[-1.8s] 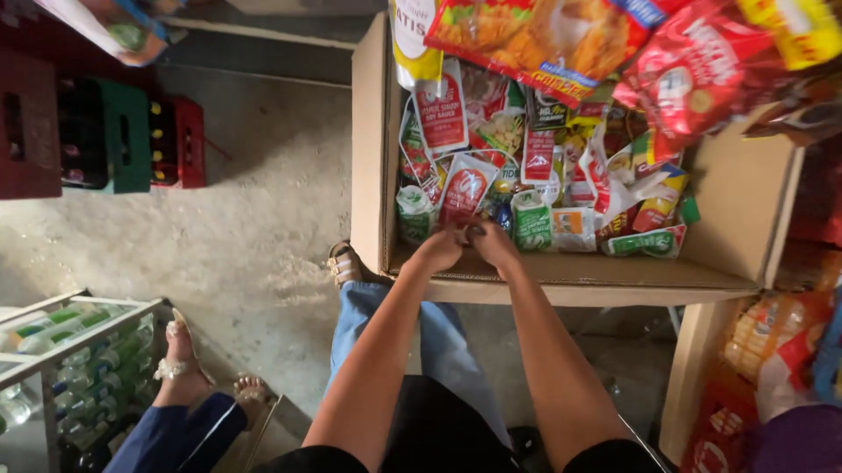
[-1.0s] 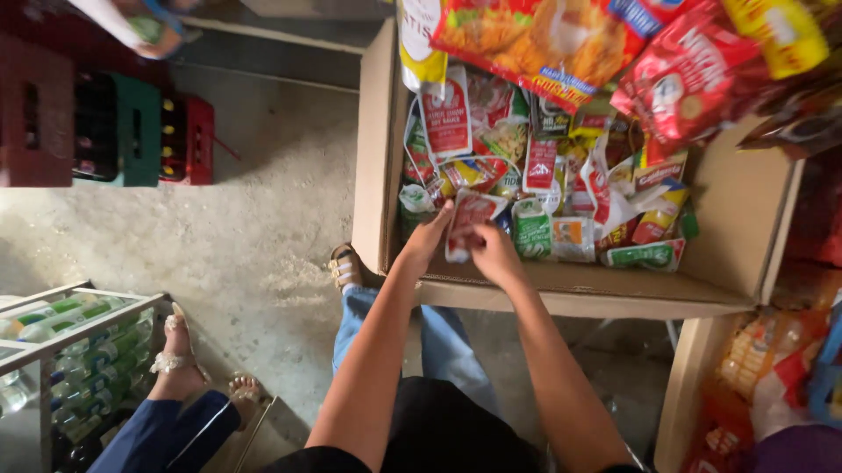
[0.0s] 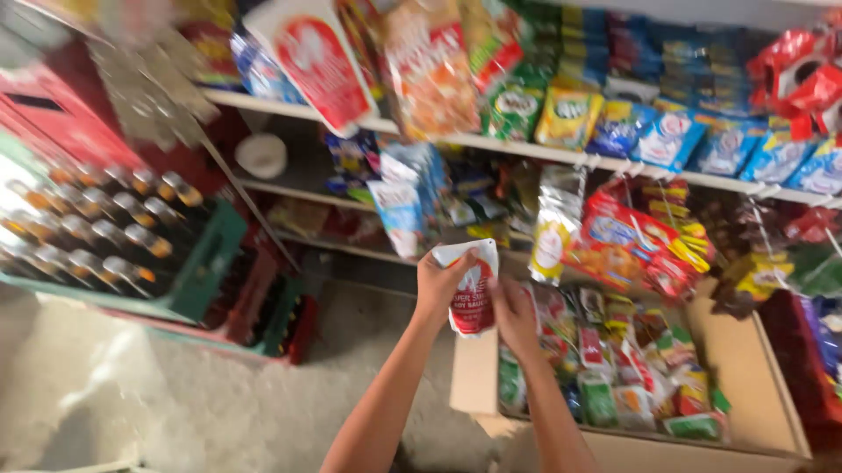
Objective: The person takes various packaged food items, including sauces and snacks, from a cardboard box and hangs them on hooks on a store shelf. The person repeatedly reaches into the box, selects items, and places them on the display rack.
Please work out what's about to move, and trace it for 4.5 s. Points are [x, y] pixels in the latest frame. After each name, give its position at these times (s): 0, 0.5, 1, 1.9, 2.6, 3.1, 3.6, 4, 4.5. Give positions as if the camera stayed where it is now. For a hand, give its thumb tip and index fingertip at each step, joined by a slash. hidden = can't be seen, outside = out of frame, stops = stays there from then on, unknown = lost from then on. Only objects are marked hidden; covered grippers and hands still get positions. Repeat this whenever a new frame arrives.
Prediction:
red and white soy sauce pouch: [471, 289] [360, 146] [354, 72] [352, 91] [310, 96] stops
left hand: [472, 253]/[467, 253] [323, 79]/[314, 76] [307, 5]/[302, 6] [322, 30]/[312, 31] [442, 219]/[407, 204] [506, 313]/[492, 302] [523, 351]/[523, 345] [516, 349]/[516, 342] [509, 338]/[514, 343]
right hand: [490, 283]/[487, 278] [354, 59]/[363, 54] outside [382, 45]/[386, 42] [438, 211]/[431, 206] [552, 320]/[546, 316] [540, 360]/[534, 338] [515, 332]/[510, 316] [536, 335]/[532, 328]

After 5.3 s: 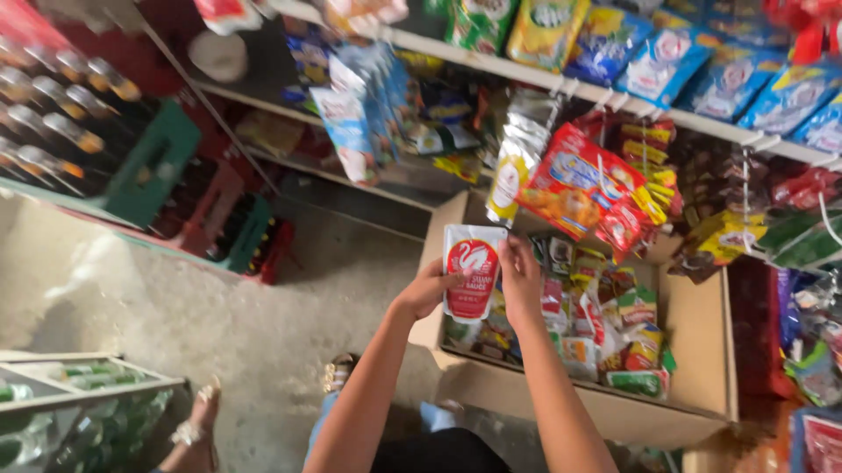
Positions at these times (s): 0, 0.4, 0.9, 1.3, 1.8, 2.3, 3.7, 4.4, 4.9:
red and white soy sauce pouch: [471, 273] [361, 195] outside outside outside outside stops
left hand: [468, 271]/[476, 263] [359, 172]/[379, 170] outside outside outside [316, 131]/[305, 121] [566, 360]/[570, 344] [593, 367]/[592, 360] [572, 345]/[569, 341]
right hand: [503, 247]/[500, 247] [388, 147]/[396, 135] outside outside outside [330, 98]/[328, 84] [578, 367]/[581, 350] [593, 365]/[591, 348] [608, 349]/[601, 333]

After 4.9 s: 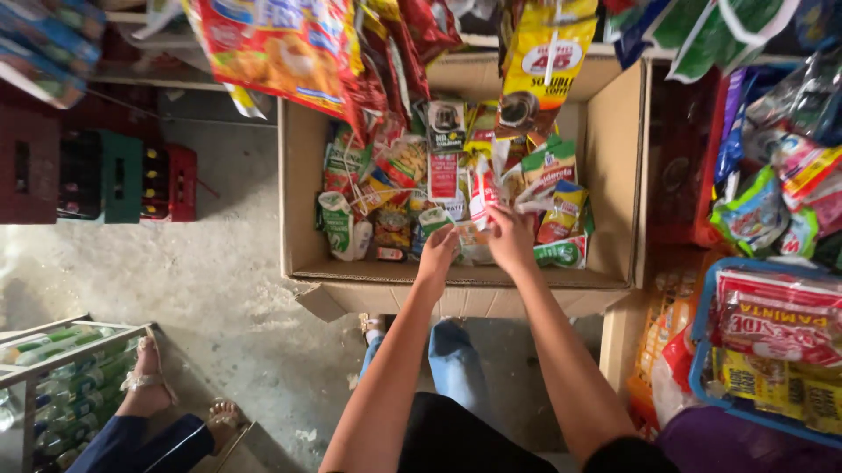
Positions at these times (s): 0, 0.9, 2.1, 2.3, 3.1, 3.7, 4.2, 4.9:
red and white soy sauce pouch: [483, 193] [323, 244] [133, 216] [14, 182] outside outside outside outside
left hand: [454, 229]/[456, 223] [301, 229]/[327, 239] [10, 203]/[71, 195] outside unknown
right hand: [494, 225]/[486, 207] [328, 278]/[337, 247] [68, 167]/[96, 162] outside unknown

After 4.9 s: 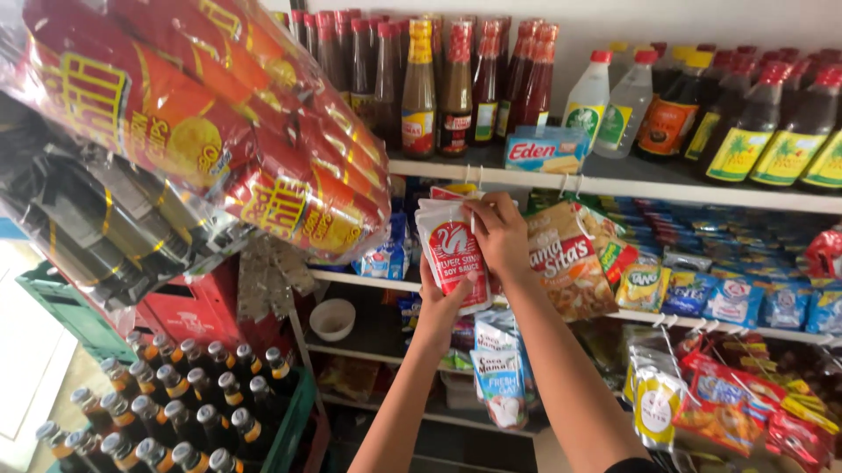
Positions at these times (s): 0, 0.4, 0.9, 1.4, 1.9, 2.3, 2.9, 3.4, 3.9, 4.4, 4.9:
red and white soy sauce pouch: [455, 256] [460, 248] [463, 245] [471, 245] [444, 268] stops
left hand: [471, 275]/[437, 243] [474, 270]/[433, 240] [468, 265]/[426, 237] [470, 295]/[423, 269] [540, 440]/[531, 411] outside outside outside outside outside outside
right hand: [470, 214]/[468, 202] [473, 203]/[476, 194] [475, 229]/[479, 197] [477, 268]/[500, 231] [557, 441]/[554, 415] outside outside outside outside outside outside

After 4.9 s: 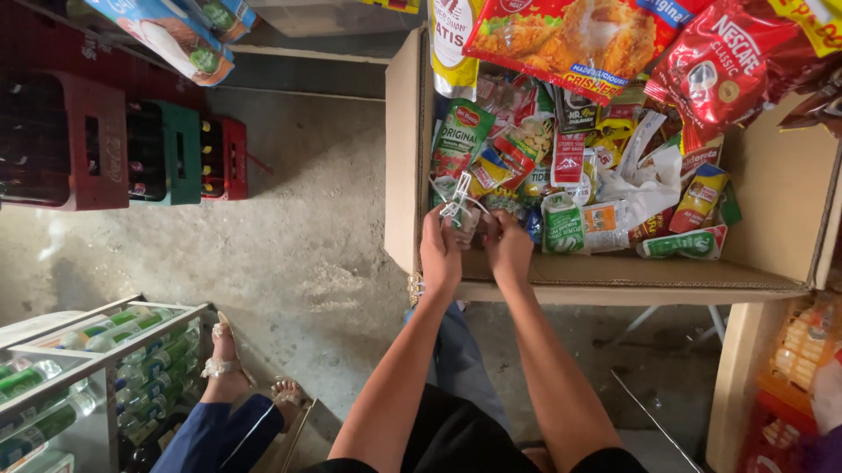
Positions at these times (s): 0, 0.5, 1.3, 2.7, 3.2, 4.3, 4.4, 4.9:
white wire display hook: [458, 201] [451, 207] [470, 193] [537, 265] [380, 256] outside outside outside
left hand: [447, 218]/[449, 206] [439, 223]/[436, 209] [446, 201]/[444, 195] [488, 218]/[510, 206] [332, 87]/[369, 88] outside outside outside
right hand: [489, 216]/[489, 214] [489, 228]/[481, 205] [495, 211]/[485, 183] [533, 240]/[525, 224] [529, 381]/[397, 281] outside outside outside

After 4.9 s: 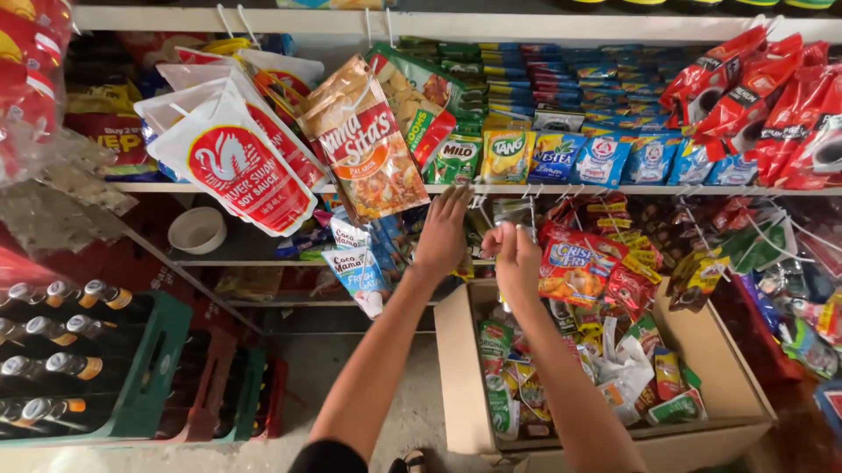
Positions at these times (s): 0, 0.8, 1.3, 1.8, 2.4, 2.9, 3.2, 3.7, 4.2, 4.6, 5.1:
white wire display hook: [483, 213] [475, 223] [475, 240] stops
green and white vinegar pouch: [499, 405] [499, 405] [499, 405] [499, 405] [511, 415] [516, 420] [549, 419] [588, 430] [532, 379] [479, 333] [466, 320]
left hand: [456, 229]/[471, 191] [457, 240]/[467, 195] [488, 338]/[485, 310] [547, 437]/[545, 419] [510, 437]/[502, 422] [500, 432]/[510, 424] [504, 405]/[529, 401] [579, 428]/[565, 394] [546, 403]/[526, 350] [459, 331]/[448, 317] [449, 315]/[454, 314]
right hand: [504, 227]/[494, 242] [483, 261]/[474, 266] [513, 331]/[504, 309] [573, 436]/[563, 422] [536, 436]/[523, 424] [519, 422]/[518, 412] [570, 448]/[563, 436] [616, 421]/[606, 404] [538, 345]/[523, 349] [491, 299]/[490, 287] [475, 285]/[476, 276]

